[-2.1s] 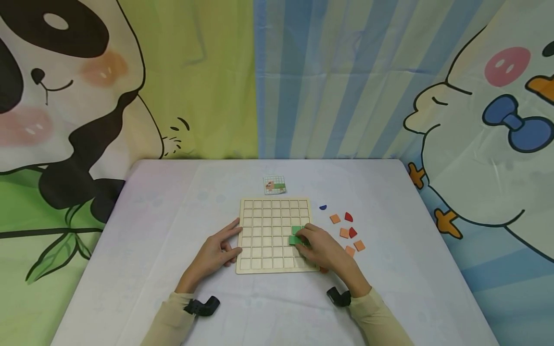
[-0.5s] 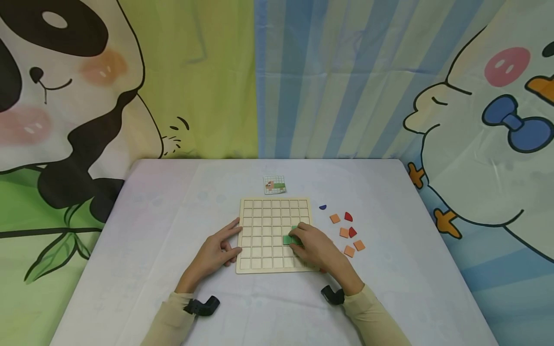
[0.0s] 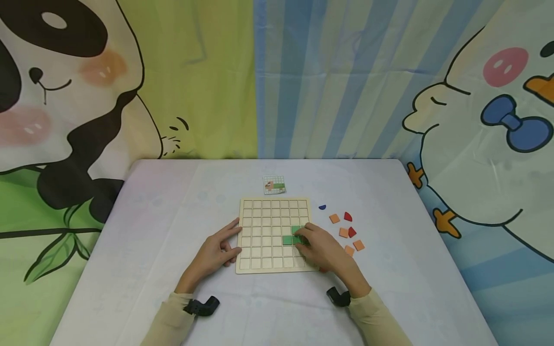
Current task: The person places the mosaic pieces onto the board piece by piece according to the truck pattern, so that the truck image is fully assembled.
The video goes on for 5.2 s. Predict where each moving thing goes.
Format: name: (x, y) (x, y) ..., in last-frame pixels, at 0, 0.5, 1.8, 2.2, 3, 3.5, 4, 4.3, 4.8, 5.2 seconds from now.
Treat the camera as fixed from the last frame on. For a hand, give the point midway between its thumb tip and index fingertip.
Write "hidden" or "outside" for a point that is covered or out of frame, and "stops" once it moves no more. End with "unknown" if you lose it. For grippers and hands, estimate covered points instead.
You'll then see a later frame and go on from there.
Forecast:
green square tile: hidden hidden (334, 251) (333, 250) (335, 246) (334, 247) (334, 242) (324, 240) (311, 238) (305, 235)
right hand: (293, 244) (316, 243) (332, 256) (332, 255) (334, 253) (336, 252) (334, 246) (326, 244) (311, 241) (305, 239)

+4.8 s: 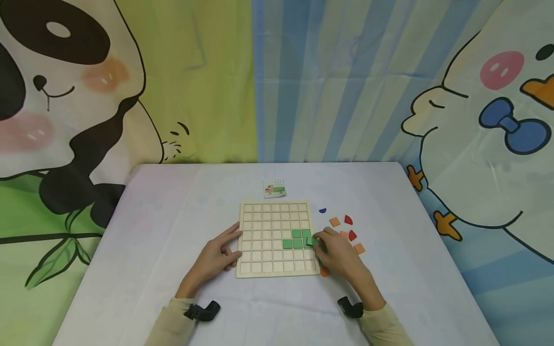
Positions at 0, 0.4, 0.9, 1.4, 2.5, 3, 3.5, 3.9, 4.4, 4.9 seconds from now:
green square tile: (312, 241) (306, 238) (299, 237) (294, 235) (288, 234) stops
right hand: (312, 245) (305, 243) (298, 239) (294, 238) (287, 236) (286, 236) (286, 236) (288, 237) (305, 238) (322, 244)

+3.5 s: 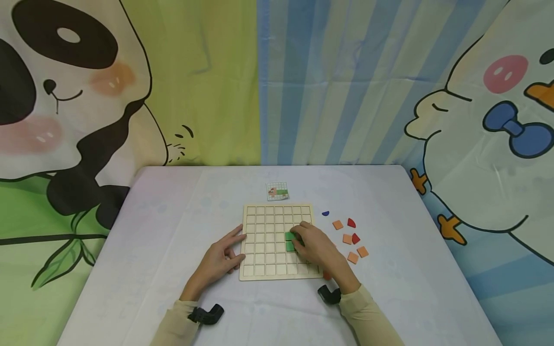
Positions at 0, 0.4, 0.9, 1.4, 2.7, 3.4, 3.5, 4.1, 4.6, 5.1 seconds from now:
right hand: (289, 238) (291, 240) (308, 241) (325, 248) (331, 268) (332, 266) (332, 265) (332, 266) (335, 265) (336, 263)

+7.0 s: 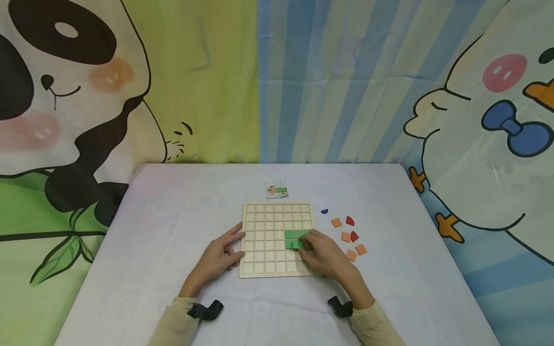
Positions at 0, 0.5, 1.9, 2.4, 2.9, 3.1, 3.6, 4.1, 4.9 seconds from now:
green square tile: (299, 244) (289, 243) (280, 245) stops
right hand: (297, 248) (288, 249) (278, 247) (279, 248) (296, 249) (304, 249) (320, 249) (322, 252) (324, 255)

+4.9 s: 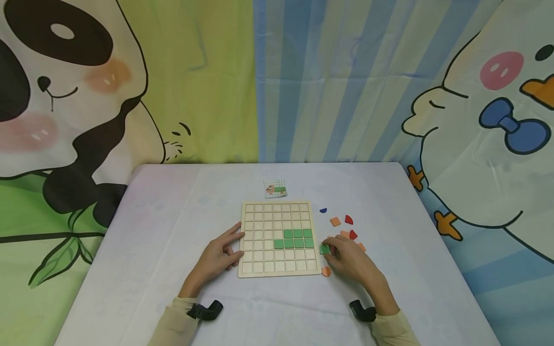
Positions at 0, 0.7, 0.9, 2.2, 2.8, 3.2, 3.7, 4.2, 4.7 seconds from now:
green square tile: (325, 249) (324, 249) (325, 249) (310, 240) (301, 238) (294, 236) (288, 234) (283, 235) (280, 234)
right hand: (323, 254) (326, 254) (326, 254) (312, 244) (302, 242) (295, 240) (288, 238) (283, 238) (280, 237)

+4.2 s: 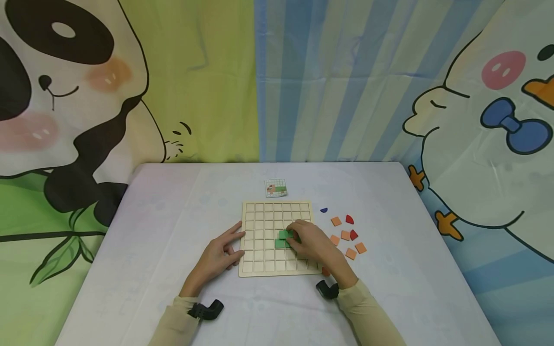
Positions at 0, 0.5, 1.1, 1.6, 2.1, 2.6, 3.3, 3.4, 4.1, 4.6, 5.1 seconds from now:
right hand: (284, 238) (281, 237) (279, 236) (279, 236) (279, 236) (290, 234) (325, 223) (328, 222) (336, 223) stops

